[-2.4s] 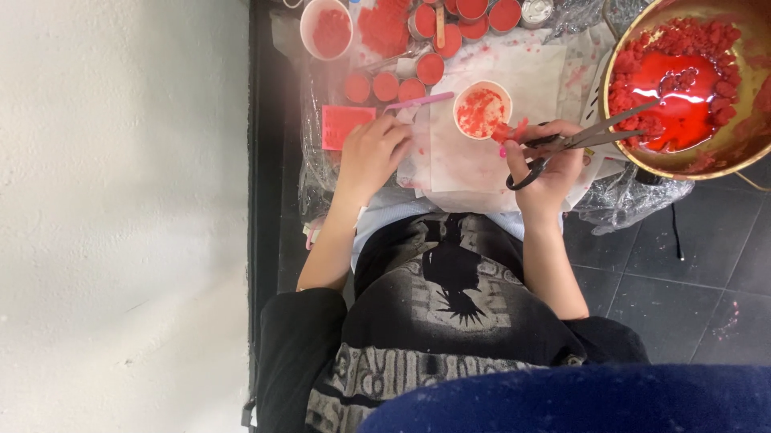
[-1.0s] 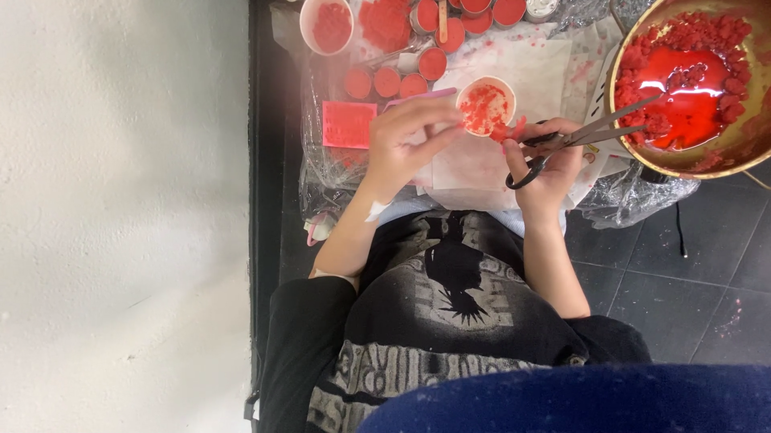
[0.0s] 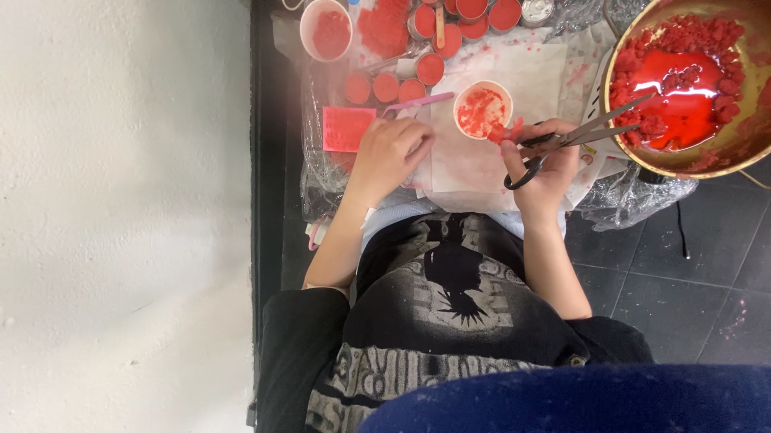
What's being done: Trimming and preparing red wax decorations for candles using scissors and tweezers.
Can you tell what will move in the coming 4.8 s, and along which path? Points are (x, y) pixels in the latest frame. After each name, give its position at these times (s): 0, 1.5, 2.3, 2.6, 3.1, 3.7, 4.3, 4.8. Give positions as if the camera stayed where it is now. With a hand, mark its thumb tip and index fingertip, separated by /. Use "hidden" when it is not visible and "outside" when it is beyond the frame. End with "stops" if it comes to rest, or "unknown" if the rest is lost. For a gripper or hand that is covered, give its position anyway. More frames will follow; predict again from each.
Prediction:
black-handled scissors: (566, 140) (537, 148) (506, 153) (485, 152) stops
red wax decoration piece: (504, 132) (468, 114) (474, 113) (478, 117) (484, 125) (484, 127) (475, 121) (468, 106)
left hand: (432, 142)/(425, 140) (462, 123)/(468, 115) (463, 123)/(469, 109) (469, 122)/(474, 117) (484, 131)/(477, 132) (488, 132)/(474, 138) (475, 130)/(474, 117) (470, 120)/(467, 95)
right hand: (505, 144)/(542, 129) (488, 141)/(522, 131) (499, 188)/(487, 159) (469, 198)/(469, 182) (468, 195)/(457, 165) (460, 193)/(460, 162) (459, 195)/(471, 183) (463, 193)/(471, 183)

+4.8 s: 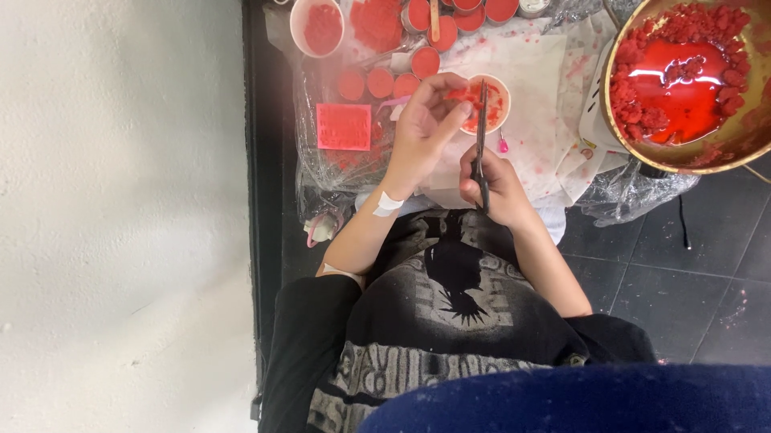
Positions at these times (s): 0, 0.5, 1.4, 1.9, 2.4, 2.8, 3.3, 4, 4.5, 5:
red wax decoration piece: (463, 96) (462, 86) (456, 83) (465, 78) (476, 77) (480, 79) (473, 84) (473, 86) (475, 88) (468, 94)
left hand: (465, 111)/(461, 85) (463, 102)/(447, 70) (458, 100)/(443, 67) (460, 95)/(440, 54) (461, 92)/(445, 47) (466, 102)/(448, 53) (460, 101)/(436, 39) (460, 99)/(461, 50) (462, 108)/(464, 88) (459, 111)/(462, 95)
right hand: (459, 186)/(468, 175) (457, 187)/(465, 176) (457, 187)/(467, 186) (458, 184)/(473, 185) (466, 186)/(481, 188) (465, 183)/(480, 184) (465, 186)/(483, 186) (469, 192)/(484, 192) stops

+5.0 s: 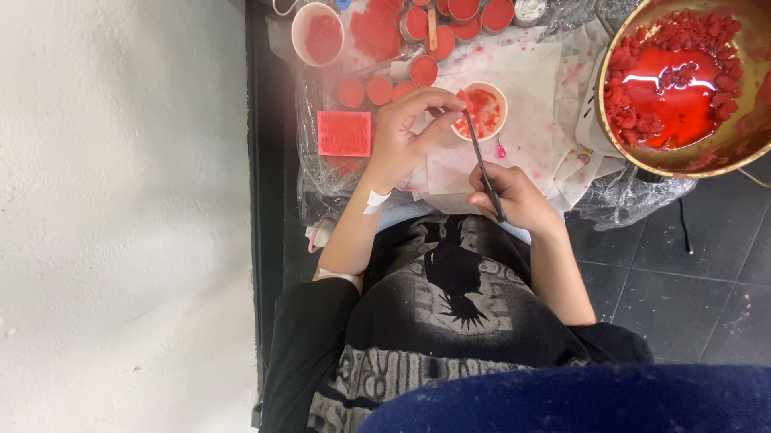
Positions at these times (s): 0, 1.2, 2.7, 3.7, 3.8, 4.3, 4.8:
black-handled scissors: (479, 158) (503, 114) (519, 108) (528, 107) (526, 108) (484, 147) (484, 146)
red wax decoration piece: (464, 102) (460, 124) (476, 121) (484, 120) (480, 121) (475, 109) (479, 110)
left hand: (455, 119)/(458, 103) (449, 125)/(455, 118) (466, 124)/(468, 114) (474, 136)/(478, 113) (472, 128)/(476, 115) (468, 116)/(469, 104) (473, 118)/(475, 108)
right hand: (467, 199)/(487, 195) (468, 133)/(475, 129) (478, 130)/(482, 124) (487, 124)/(493, 120) (485, 126)/(488, 123) (467, 188)/(467, 181) (473, 186)/(477, 190)

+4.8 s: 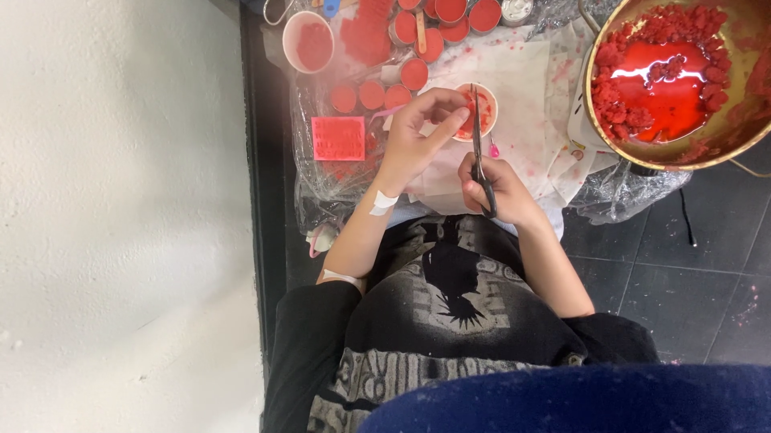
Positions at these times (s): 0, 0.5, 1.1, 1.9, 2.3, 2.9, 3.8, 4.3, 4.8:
black-handled scissors: (477, 144) (476, 148) (477, 154) (478, 155) (494, 114) (489, 110) (492, 112) (507, 108) (511, 112)
red wax decoration piece: (470, 108) (467, 107) (463, 104) (463, 104) (457, 127) (457, 129) (460, 129) (461, 122) (469, 133)
left hand: (464, 117)/(465, 107) (461, 116)/(460, 108) (456, 111)/(458, 103) (456, 110)/(459, 103) (449, 127)/(451, 122) (450, 139)/(448, 127) (455, 136)/(450, 127) (451, 127)/(457, 119) (448, 122)/(450, 118)
right hand: (467, 184)/(472, 188) (461, 186)/(475, 189) (464, 191)/(480, 195) (468, 189)/(476, 192) (464, 139)/(464, 131) (458, 133)/(463, 131) (463, 133)/(467, 128) (471, 127)/(475, 124) (472, 136)/(477, 135)

